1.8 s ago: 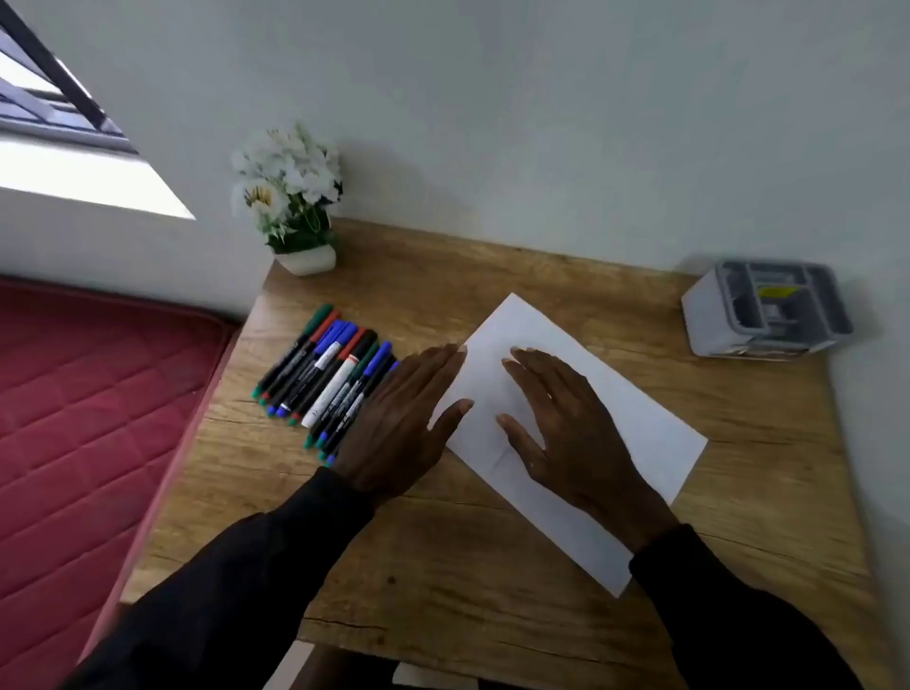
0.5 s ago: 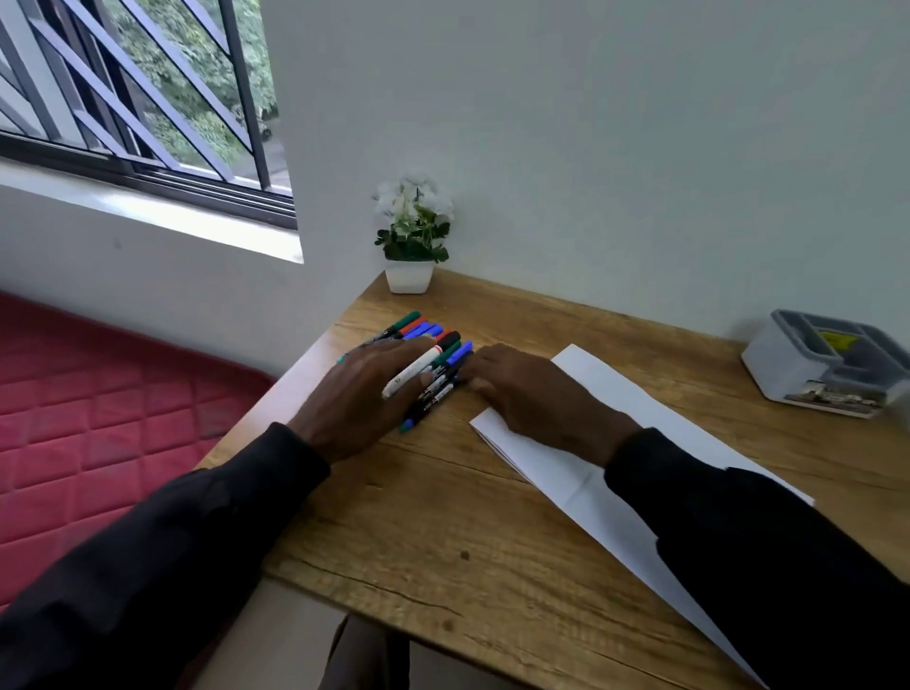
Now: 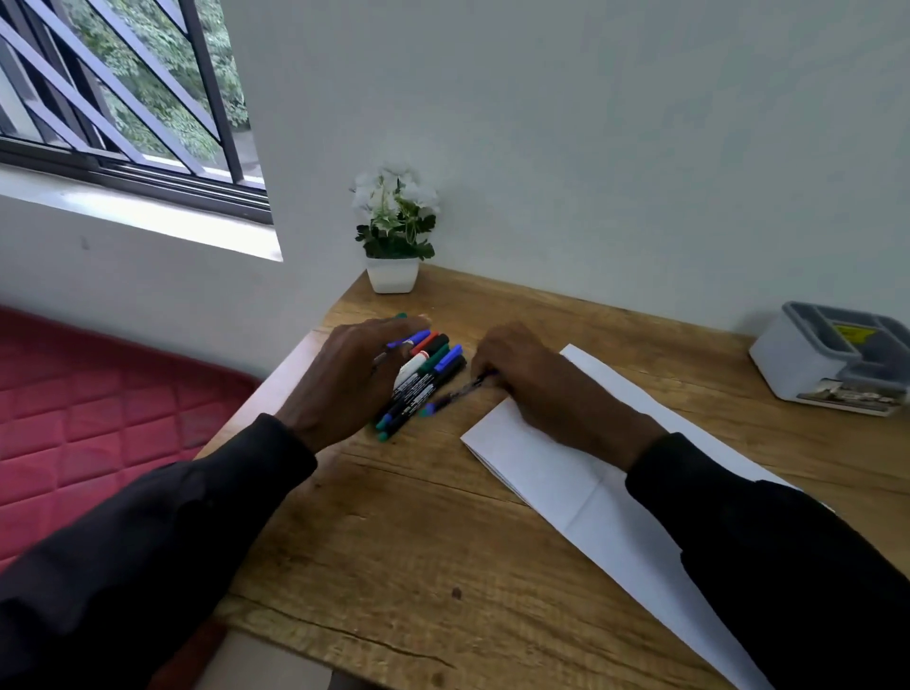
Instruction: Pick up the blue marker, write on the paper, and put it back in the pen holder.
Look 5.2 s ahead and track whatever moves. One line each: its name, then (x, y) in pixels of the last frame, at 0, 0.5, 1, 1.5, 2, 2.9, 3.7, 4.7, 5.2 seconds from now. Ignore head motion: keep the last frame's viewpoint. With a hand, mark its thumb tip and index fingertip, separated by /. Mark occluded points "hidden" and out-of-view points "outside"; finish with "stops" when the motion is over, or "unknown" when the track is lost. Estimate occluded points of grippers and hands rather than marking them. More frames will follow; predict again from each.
blue marker with black barrel: (466, 390) (599, 360) (596, 351) (595, 461) (612, 480) (577, 450) (553, 442) stops
blue marker cap: hidden (535, 361) (529, 353) (510, 371) (515, 377) stops
left hand: (407, 345)/(429, 316) (536, 375)/(543, 353) (521, 357)/(529, 352) (508, 364)/(502, 365) (504, 395)/(523, 382) (501, 441)/(516, 421) (491, 437)/(512, 418) stops
right hand: (493, 377)/(475, 377) (563, 362)/(565, 358) (585, 335)/(541, 349) (554, 471)/(557, 412) (569, 490)/(569, 425) (519, 450)/(520, 448) (499, 454)/(500, 456) (503, 448)/(507, 455) (505, 443)/(510, 453)

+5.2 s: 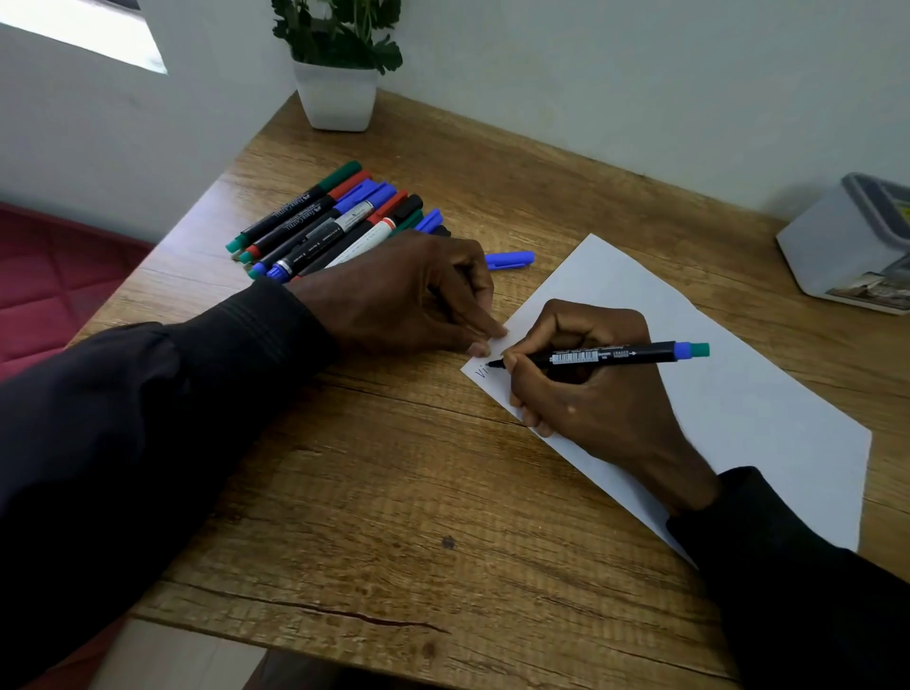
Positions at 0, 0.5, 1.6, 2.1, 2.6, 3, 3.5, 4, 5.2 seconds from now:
blue marker with black barrel: (599, 356) (600, 353) (608, 346) (605, 343) (608, 340) (641, 317) (752, 272) (752, 292) (835, 294)
blue marker cap: (509, 260) (509, 260) (509, 260) (509, 260) (509, 260) (509, 260) (510, 259) (532, 237) (699, 241)
left hand: (491, 347)/(517, 324) (488, 342)/(516, 322) (487, 345)/(517, 319) (489, 344)/(516, 324) (486, 343)/(512, 323) (486, 344)/(517, 321) (510, 251)/(515, 221) (527, 245)/(535, 215) (706, 235)/(708, 212)
right hand: (504, 350)/(511, 363) (505, 350)/(517, 362) (513, 343)/(524, 355) (513, 336)/(522, 347) (520, 337)/(527, 345) (551, 311)/(551, 327) (671, 256)/(635, 261) (703, 276)/(683, 265) (720, 288)/(739, 290)

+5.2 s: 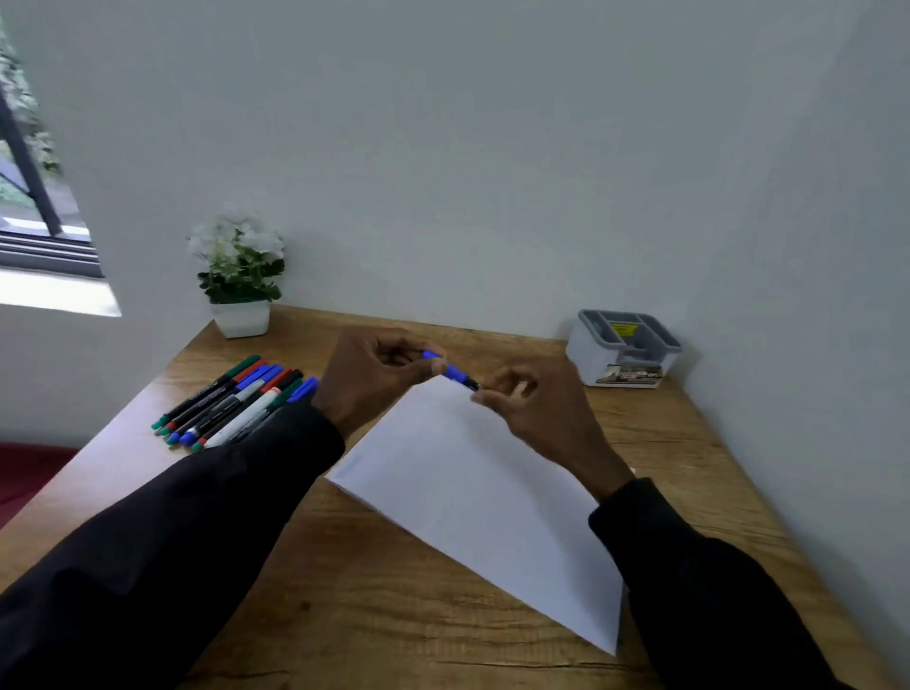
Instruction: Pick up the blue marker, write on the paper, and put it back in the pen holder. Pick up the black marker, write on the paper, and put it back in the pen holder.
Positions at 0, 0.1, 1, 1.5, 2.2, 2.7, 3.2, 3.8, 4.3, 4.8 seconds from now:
blue marker with black barrel: (472, 384) (484, 378) (604, 307) stops
black marker with green end: (278, 395) (278, 395) (278, 395) (278, 395) (278, 395) (317, 399) (417, 365) (417, 363) (432, 410) (424, 424)
blue marker cap: (446, 368) (467, 355) (613, 286) (610, 288) stops
black marker cap: hidden hidden hidden hidden hidden hidden (392, 377) (388, 374) (376, 385) (369, 384)
left hand: (441, 366)/(440, 354) (460, 354)/(458, 342) (409, 345)/(408, 335) (341, 355)/(341, 343) (241, 397)/(241, 383) (287, 383)/(289, 367) (383, 385)/(391, 370) (383, 375)/(389, 370) (380, 395)/(371, 372) (368, 438)/(380, 421)
right hand: (474, 392)/(482, 392) (481, 391)/(486, 375) (608, 305)/(615, 274) (576, 293)/(573, 288) (308, 414)/(291, 411) (356, 386)/(348, 393) (410, 367)/(411, 372) (437, 351)/(409, 367) (434, 411)/(415, 412) (424, 428)/(413, 424)

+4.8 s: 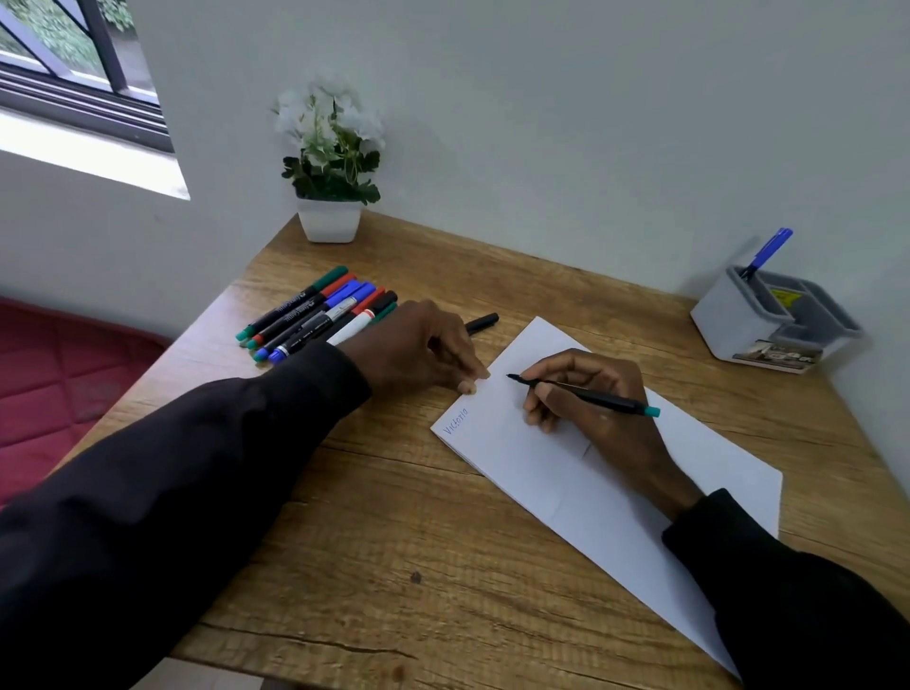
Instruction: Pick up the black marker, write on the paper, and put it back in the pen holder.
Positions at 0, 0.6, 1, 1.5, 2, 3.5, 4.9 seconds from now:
black marker with green end: (584, 394) (556, 397) (556, 398) (552, 399) (557, 398) (550, 373) (552, 371)
right hand: (539, 383)/(526, 376) (490, 393)/(487, 395) (487, 391)/(490, 399) (483, 391)/(487, 393) (484, 392)/(492, 396) (484, 394)/(484, 389) (479, 384)/(485, 389)

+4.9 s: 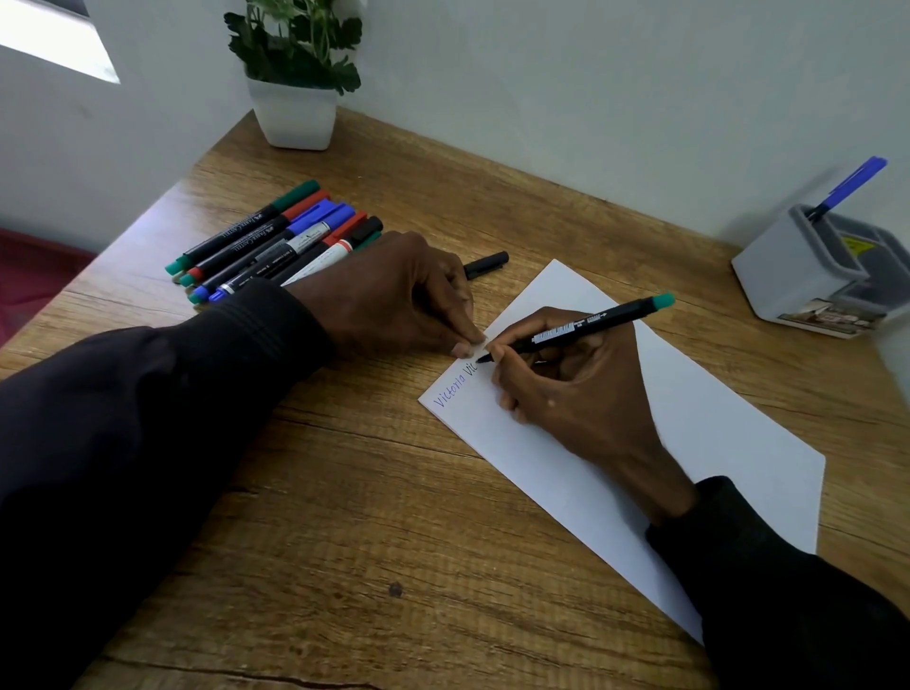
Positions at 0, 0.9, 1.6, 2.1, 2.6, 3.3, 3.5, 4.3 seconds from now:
black marker with green end: (574, 330) (577, 326) (582, 325) (583, 323) (584, 322) (653, 294) (721, 279) (811, 344)
black marker cap: (486, 263) (486, 263) (486, 263) (486, 263) (486, 263) (486, 263) (495, 265) (552, 281)
left hand: (472, 345)/(487, 330) (473, 346)/(488, 332) (467, 345)/(475, 334) (472, 346)/(486, 333) (469, 346)/(483, 333) (472, 315)/(484, 301) (484, 268)/(483, 244) (534, 300)/(543, 273)
right hand: (483, 345)/(490, 351) (498, 343)/(499, 346) (501, 347)/(502, 357) (503, 333)/(507, 342) (505, 334)/(509, 338) (561, 294)/(547, 290) (638, 262)/(596, 267) (735, 305)/(712, 300)

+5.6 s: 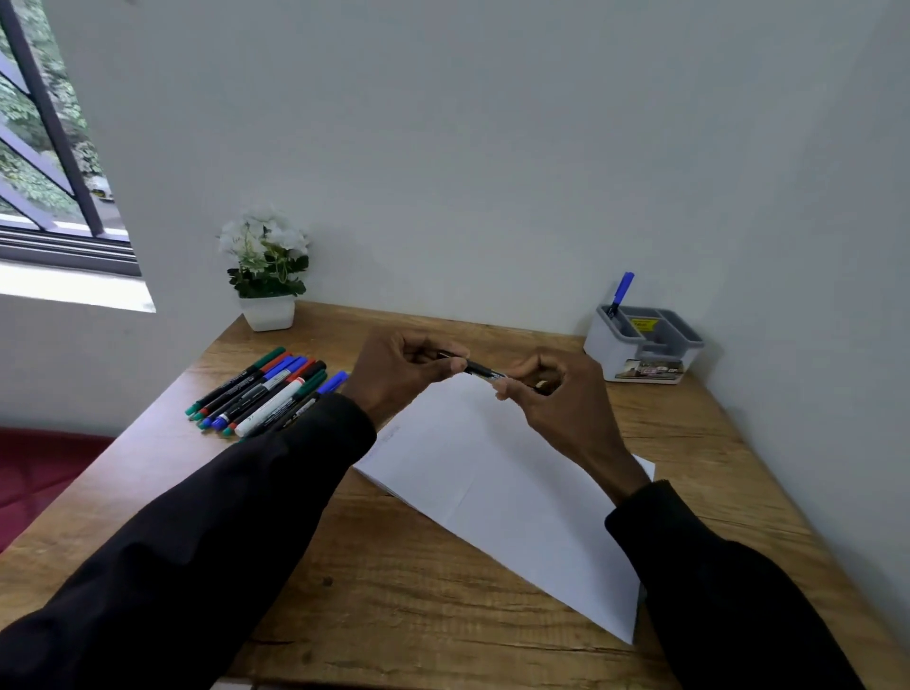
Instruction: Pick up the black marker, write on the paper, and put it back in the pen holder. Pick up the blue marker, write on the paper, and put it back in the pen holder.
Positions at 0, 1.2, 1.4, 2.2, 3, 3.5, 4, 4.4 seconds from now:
black marker with green end: (492, 374) (627, 302) (626, 298) (618, 300) stops
blue marker with black barrel: (309, 401) hidden hidden hidden (286, 415) (370, 348) (441, 354) (428, 357)
black marker cap: (464, 364) (634, 283) (631, 286) stops
left hand: (463, 367)/(461, 351) (478, 334)/(475, 321) (474, 335)/(471, 322) (371, 361)/(372, 349) (270, 382)/(270, 365) (319, 376)/(321, 362) (397, 369)/(404, 353) (377, 365)/(379, 379)
right hand: (495, 380)/(505, 384) (618, 302)/(635, 278) (622, 307)/(638, 277) (470, 364)/(477, 364) (335, 398)/(313, 386) (396, 360)/(384, 348) (422, 345)/(429, 353) (418, 345)/(394, 364)

